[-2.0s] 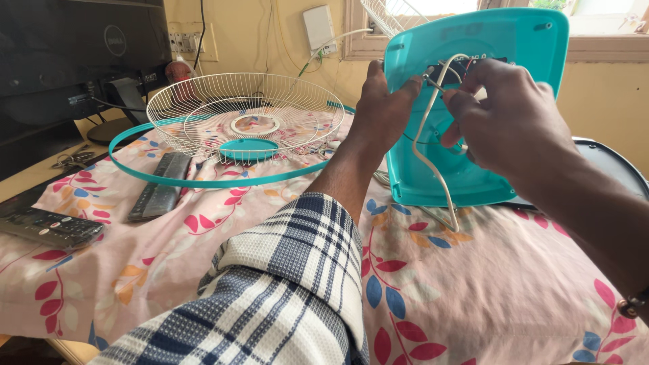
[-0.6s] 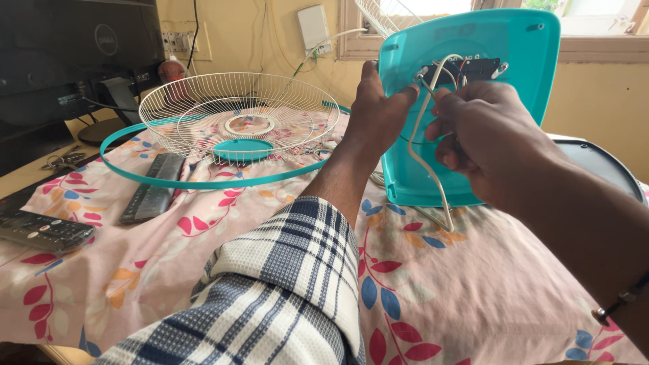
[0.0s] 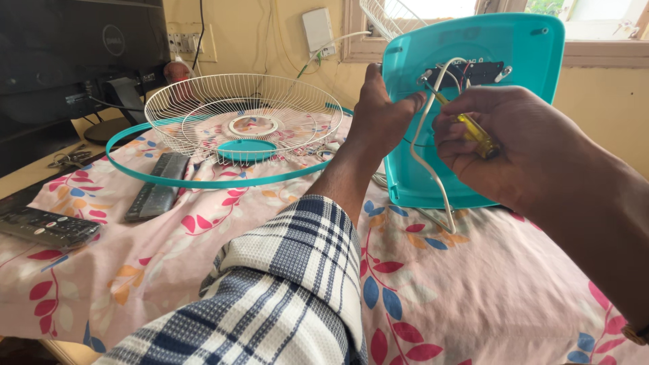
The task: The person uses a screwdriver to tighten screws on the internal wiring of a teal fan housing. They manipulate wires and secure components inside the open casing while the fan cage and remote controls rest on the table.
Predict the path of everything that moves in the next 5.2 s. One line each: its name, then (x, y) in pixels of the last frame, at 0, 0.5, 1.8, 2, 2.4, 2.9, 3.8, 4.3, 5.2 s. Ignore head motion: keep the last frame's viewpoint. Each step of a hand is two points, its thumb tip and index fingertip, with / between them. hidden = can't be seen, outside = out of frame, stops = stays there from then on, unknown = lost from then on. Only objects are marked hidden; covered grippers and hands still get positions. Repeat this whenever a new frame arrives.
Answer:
yellow-handled screwdriver: (462, 118) (467, 103) (452, 109) (456, 116) (460, 109) (462, 105) (461, 114) (461, 106) (451, 113)
left hand: (423, 94)/(400, 74) (426, 96)/(403, 74) (418, 94)/(399, 79) (418, 94)/(398, 77) (418, 95)/(399, 77) (418, 94)/(396, 77) (416, 93)/(397, 75) (417, 88)/(396, 74) (417, 83)/(396, 77)
right hand: (454, 102)/(455, 112) (458, 108)/(469, 87) (465, 102)/(471, 113) (461, 107)/(454, 119) (457, 109)/(458, 104) (451, 103)/(455, 93) (460, 92)/(458, 106) (454, 114)/(469, 105) (454, 93)/(450, 104)

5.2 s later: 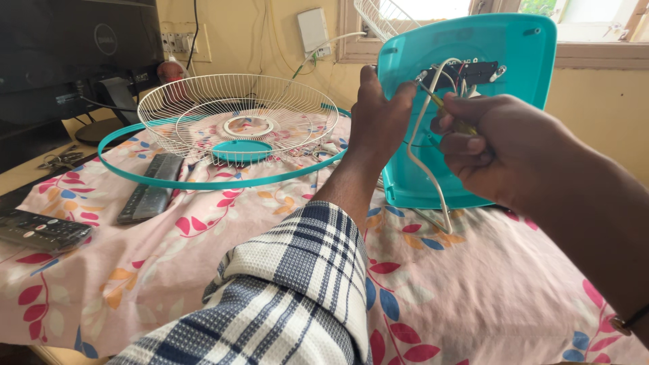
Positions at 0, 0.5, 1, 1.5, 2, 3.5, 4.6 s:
yellow-handled screwdriver: (447, 112) (445, 105) (458, 106) (457, 105) (457, 102) (450, 99) (461, 95)
right hand: (449, 92)/(446, 102) (445, 104)/(455, 100) (448, 115)/(454, 93) (447, 112)/(451, 97) (446, 110)/(444, 86) (446, 102)/(425, 83) (445, 99)/(448, 79)

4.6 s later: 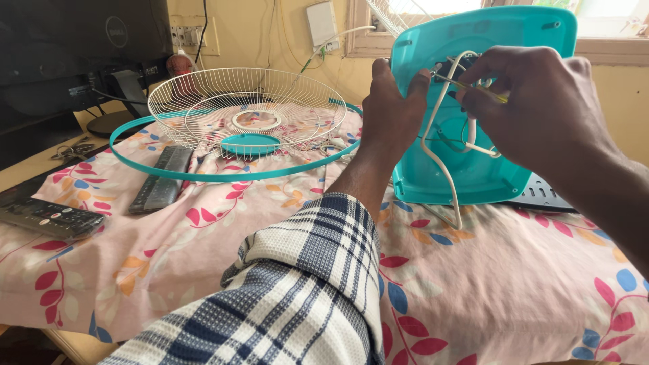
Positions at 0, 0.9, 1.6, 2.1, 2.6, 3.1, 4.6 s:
yellow-handled screwdriver: (473, 88) (450, 104) (461, 89) (454, 94) (465, 112) (463, 93) (452, 90)
right hand: (456, 92)/(460, 72) (460, 93)/(455, 104) (455, 85)/(449, 75) (451, 88)/(447, 99) (472, 87)/(462, 97) (459, 93)/(465, 80) (453, 84)/(468, 81)

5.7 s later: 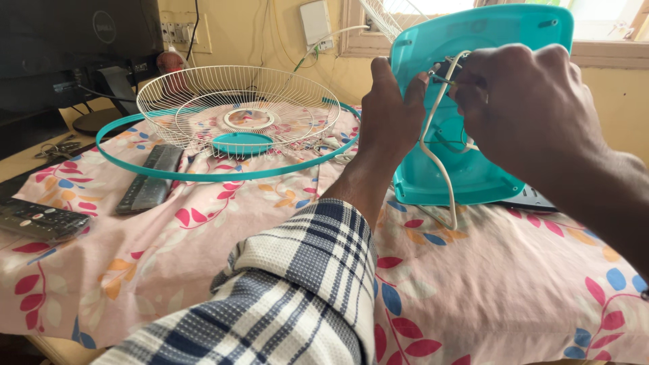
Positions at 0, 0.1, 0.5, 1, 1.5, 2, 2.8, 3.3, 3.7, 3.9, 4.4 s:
yellow-handled screwdriver: (460, 86) (458, 83) (468, 105) (464, 103) (483, 97) (492, 87) (468, 89) (454, 84) (454, 82) (457, 84) (464, 87)
teal fan base housing: (477, 104) (476, 105) (476, 105) (476, 101) (481, 107) (463, 108) (465, 108) (460, 107) (463, 111) stops
left hand: (424, 74)/(394, 65) (423, 75)/(393, 67) (422, 73)/(392, 66) (421, 73)/(393, 70) (442, 84)/(402, 73) (435, 80)/(397, 53) (439, 75)/(393, 55) (435, 76)/(389, 60) (436, 79)/(388, 57) (436, 76)/(390, 57) (440, 79)/(393, 60)
right hand: (466, 89)/(459, 87) (460, 76)/(449, 79) (471, 78)/(462, 91) (475, 93)/(472, 101) (485, 99)/(475, 107) (487, 100)/(479, 85) (470, 91)/(464, 74) (454, 85)/(437, 65) (466, 91)/(448, 77) (460, 94)/(441, 78) (465, 96)/(447, 79)

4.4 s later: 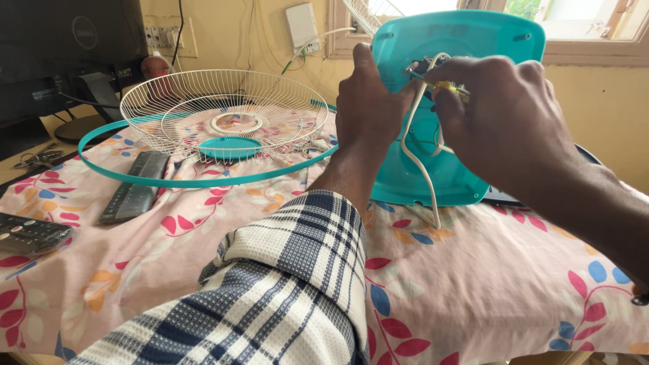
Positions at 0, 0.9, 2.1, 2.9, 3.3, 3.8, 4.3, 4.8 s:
yellow-handled screwdriver: (446, 87) (434, 96) (451, 94) (447, 87) (443, 81) (438, 92) (434, 105) (436, 102)
right hand: (447, 96)/(429, 79) (449, 84)/(472, 92) (446, 102)/(440, 84) (448, 94)/(430, 78) (436, 93)/(430, 77) (434, 88)/(436, 83) (439, 88)/(429, 98) (445, 88)/(438, 98)

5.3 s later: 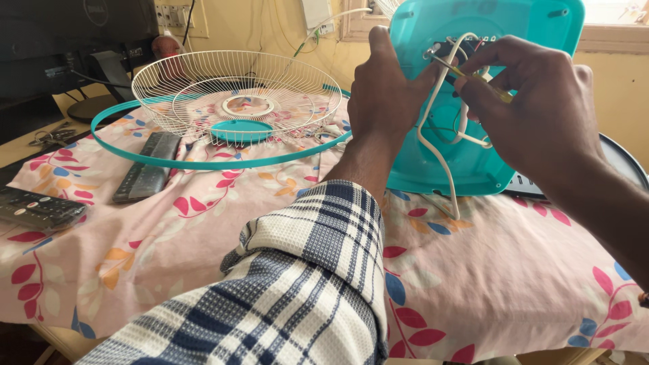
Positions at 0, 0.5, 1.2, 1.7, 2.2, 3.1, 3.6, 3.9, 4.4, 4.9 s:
yellow-handled screwdriver: (473, 80) (477, 58) (461, 76) (451, 82) (458, 87) (467, 72) (453, 80) (456, 88) (465, 92) (473, 86)
left hand: (451, 60)/(392, 48) (449, 61)/(389, 45) (456, 60)/(397, 49) (453, 59)/(391, 48) (454, 60)/(390, 51) (450, 58)/(390, 49) (451, 58)/(392, 52) (443, 61)/(390, 48) (420, 63)/(394, 49) (419, 65)/(390, 52)
right hand: (467, 83)/(469, 69) (467, 70)/(476, 63) (460, 76)/(468, 81) (459, 75)/(451, 86) (466, 75)/(458, 80) (460, 72)/(462, 61) (451, 71)/(451, 88) (459, 70)/(445, 88) (464, 100)/(465, 87) (468, 94)/(468, 72)

